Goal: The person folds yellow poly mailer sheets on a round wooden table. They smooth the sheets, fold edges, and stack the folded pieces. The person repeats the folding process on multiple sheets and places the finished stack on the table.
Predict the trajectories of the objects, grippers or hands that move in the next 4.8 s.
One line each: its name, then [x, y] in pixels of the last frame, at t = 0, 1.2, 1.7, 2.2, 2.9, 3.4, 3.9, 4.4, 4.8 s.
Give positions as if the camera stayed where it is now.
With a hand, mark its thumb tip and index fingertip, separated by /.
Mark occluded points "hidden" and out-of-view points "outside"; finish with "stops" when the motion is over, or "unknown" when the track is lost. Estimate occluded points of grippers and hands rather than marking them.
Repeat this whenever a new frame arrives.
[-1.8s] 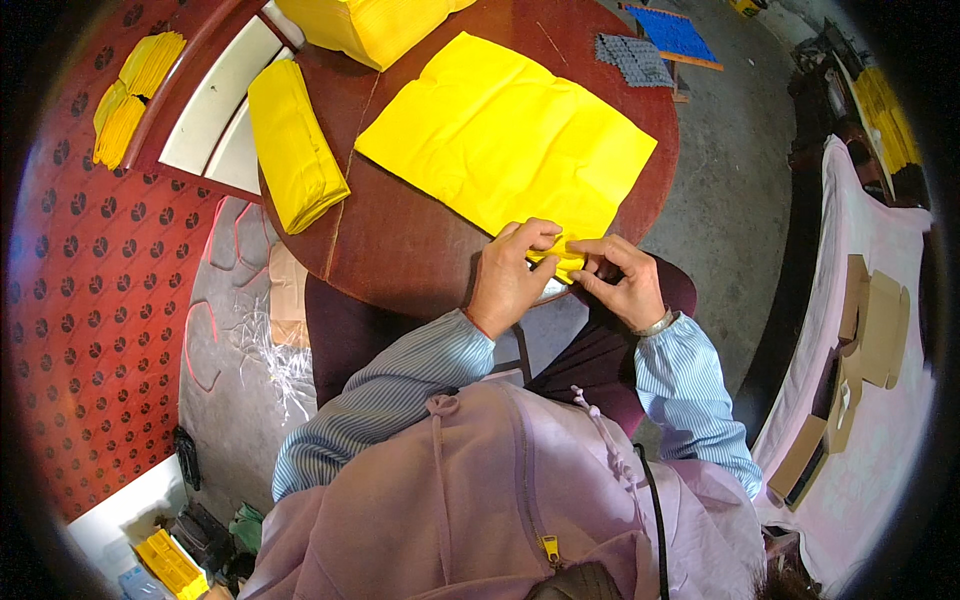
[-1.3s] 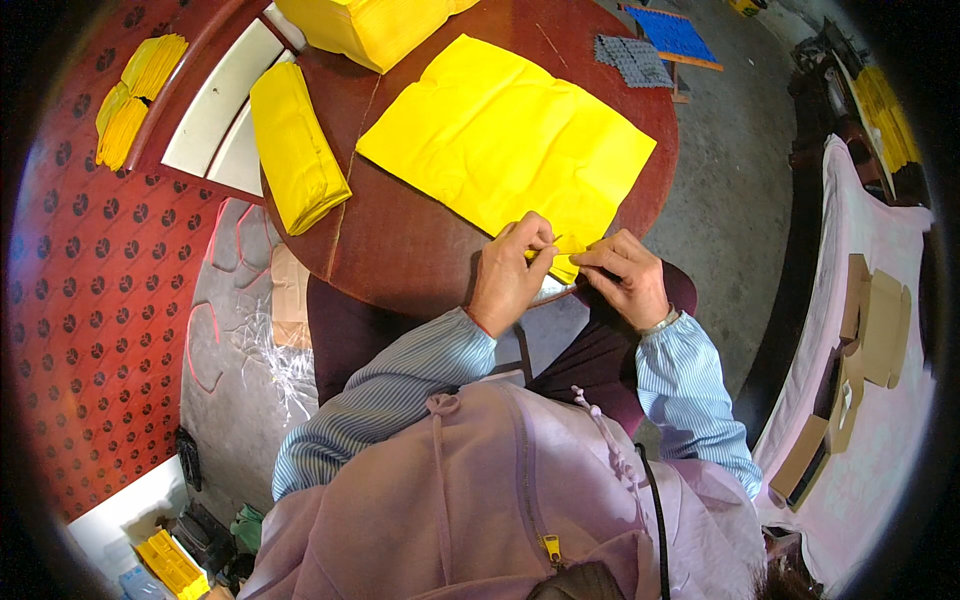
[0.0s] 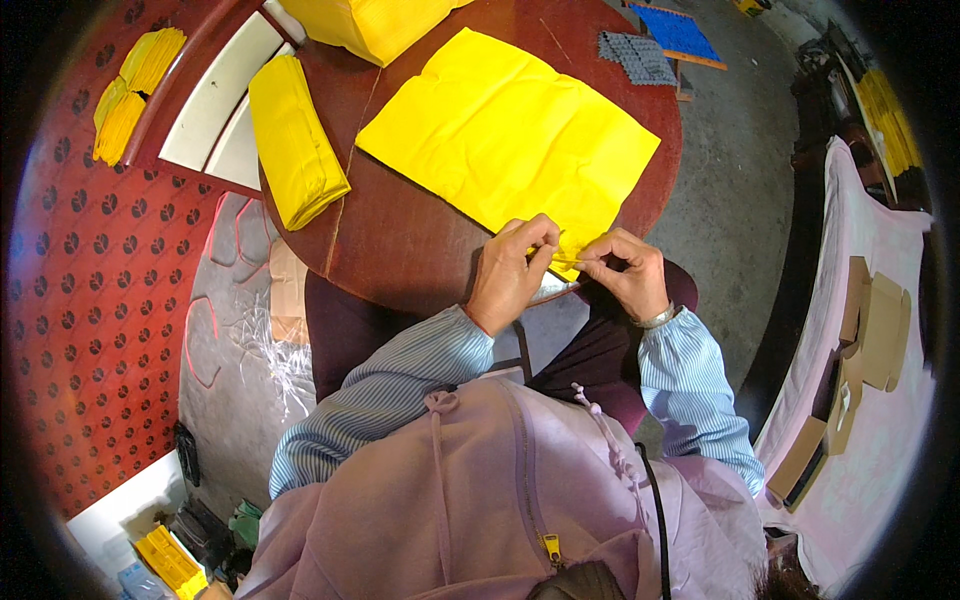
right hand: [582, 265]/[587, 255] [579, 262]/[588, 254] [579, 261]/[588, 254] [582, 264]/[585, 251] [581, 261]/[585, 251] [580, 264]/[584, 256] [577, 262]/[582, 247] [640, 87]/[649, 67] [642, 110]/[642, 94]

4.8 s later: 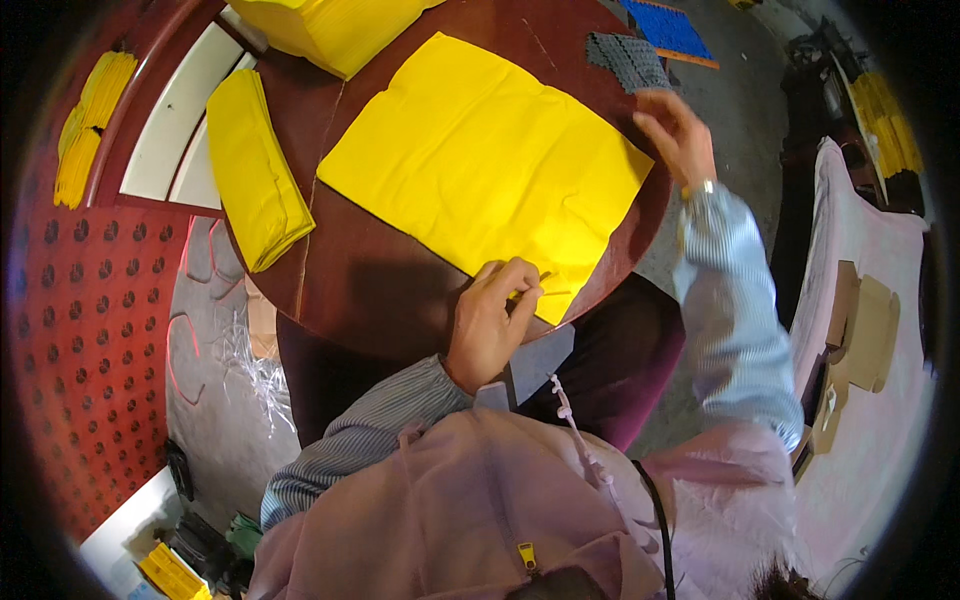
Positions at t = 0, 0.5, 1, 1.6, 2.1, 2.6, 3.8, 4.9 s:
right hand: [635, 124]/[635, 105] [572, 305]/[567, 292] [563, 298]/[569, 288] stops

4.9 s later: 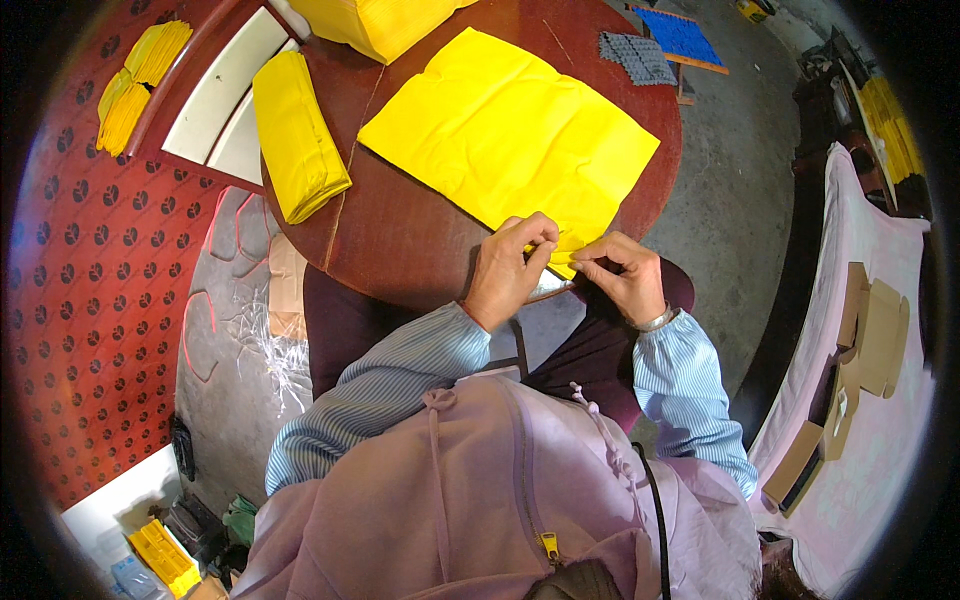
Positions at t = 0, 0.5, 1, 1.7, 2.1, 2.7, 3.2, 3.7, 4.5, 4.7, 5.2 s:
right hand: [578, 265]/[582, 255] [577, 263]/[583, 254] [580, 266]/[584, 255] [578, 263]/[583, 257] [578, 267]/[582, 258] [578, 268]/[583, 260] [577, 267]/[585, 260] [576, 267]/[582, 259] [578, 267]/[576, 240] [584, 267]/[580, 240] [641, 87]/[651, 66]

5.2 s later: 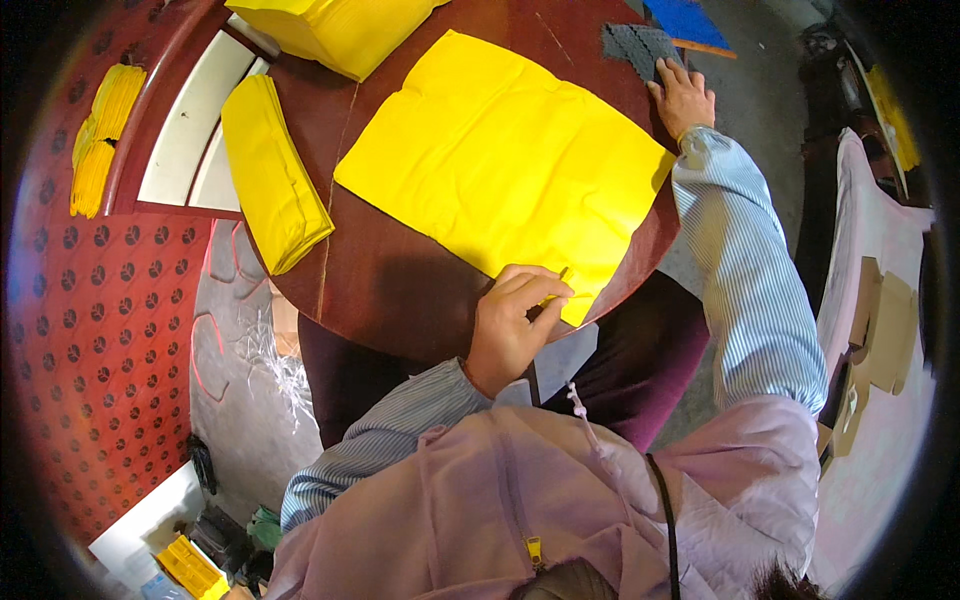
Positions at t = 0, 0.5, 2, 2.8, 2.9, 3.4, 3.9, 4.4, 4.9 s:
left hand: [560, 302]/[562, 291] [555, 292]/[562, 283] [552, 283]/[563, 273] [546, 278]/[558, 271] [545, 278]/[557, 270] [544, 281]/[558, 273] [551, 295]/[557, 276] [545, 290]/[556, 276] [547, 287]/[558, 274]
right hand: [650, 83]/[660, 58] [608, 311]/[602, 297] [592, 290]/[592, 282] [589, 306]/[587, 296] [589, 305]/[587, 294] [583, 299]/[585, 288] [581, 292]/[582, 281] [575, 290]/[579, 276] [584, 284]/[584, 274]

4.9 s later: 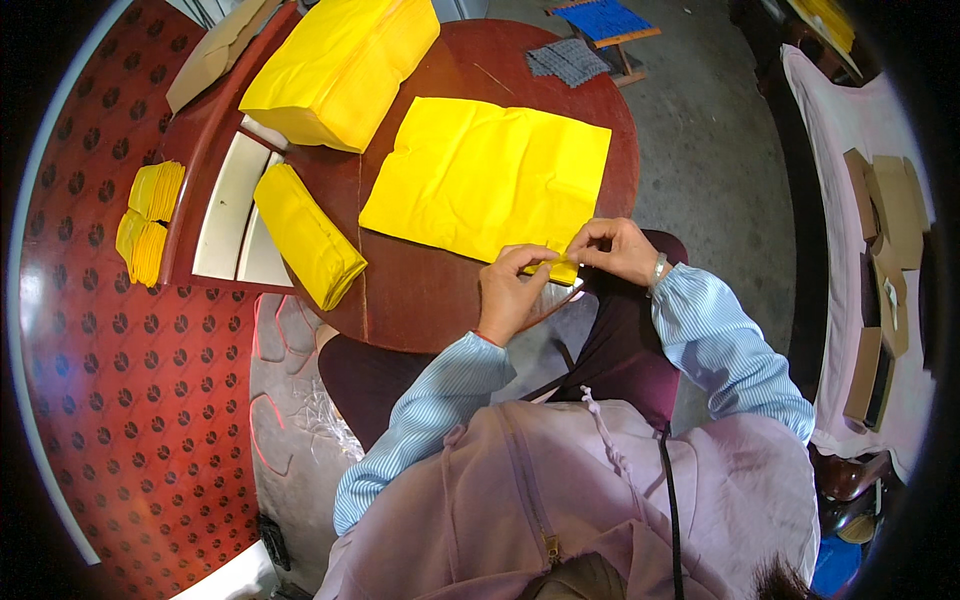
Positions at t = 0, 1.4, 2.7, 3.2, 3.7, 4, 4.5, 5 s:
folded bunch of yellow sheets: [489, 178] [494, 179] [502, 211] [499, 198] stops
flat thin stack of yellow sheets: [489, 181] [494, 179] [498, 174] [499, 164] stops
left hand: [545, 269]/[550, 255] [431, 184]/[402, 154] [464, 224]/[484, 214] [414, 224]/[411, 191] [411, 214]/[393, 187] [408, 220]/[381, 198] [408, 225]/[373, 202] [406, 223]/[374, 196]
right hand: [574, 257]/[572, 250] [577, 277]/[570, 259] [617, 232]/[611, 221] [615, 187]/[620, 190] [598, 210]/[609, 175] [604, 197]/[620, 168] [609, 183]/[619, 163] [608, 176]/[615, 158]

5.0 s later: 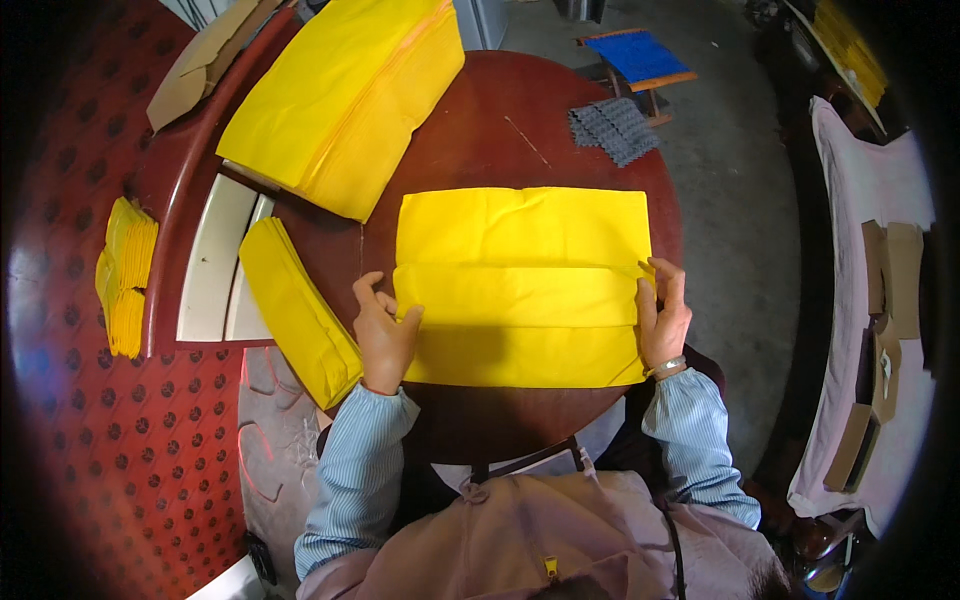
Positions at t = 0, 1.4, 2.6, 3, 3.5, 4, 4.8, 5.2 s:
folded bunch of yellow sheets: [521, 295] [528, 279] [525, 278] [517, 275] [515, 315] [521, 306] [542, 322] [544, 319]
left hand: [413, 311]/[377, 276] [489, 290]/[434, 247] [458, 281]/[420, 242] [476, 294]/[479, 289] [440, 301]/[468, 232] [496, 250]/[502, 227] [538, 261]/[555, 228] [560, 342]/[565, 291]
right hand: [643, 281]/[654, 261] [611, 294]/[630, 253] [611, 287]/[628, 248] [603, 288]/[623, 247] [715, 266]/[676, 227] [612, 291]/[605, 268] [642, 338]/[638, 316] [657, 371]/[683, 303]

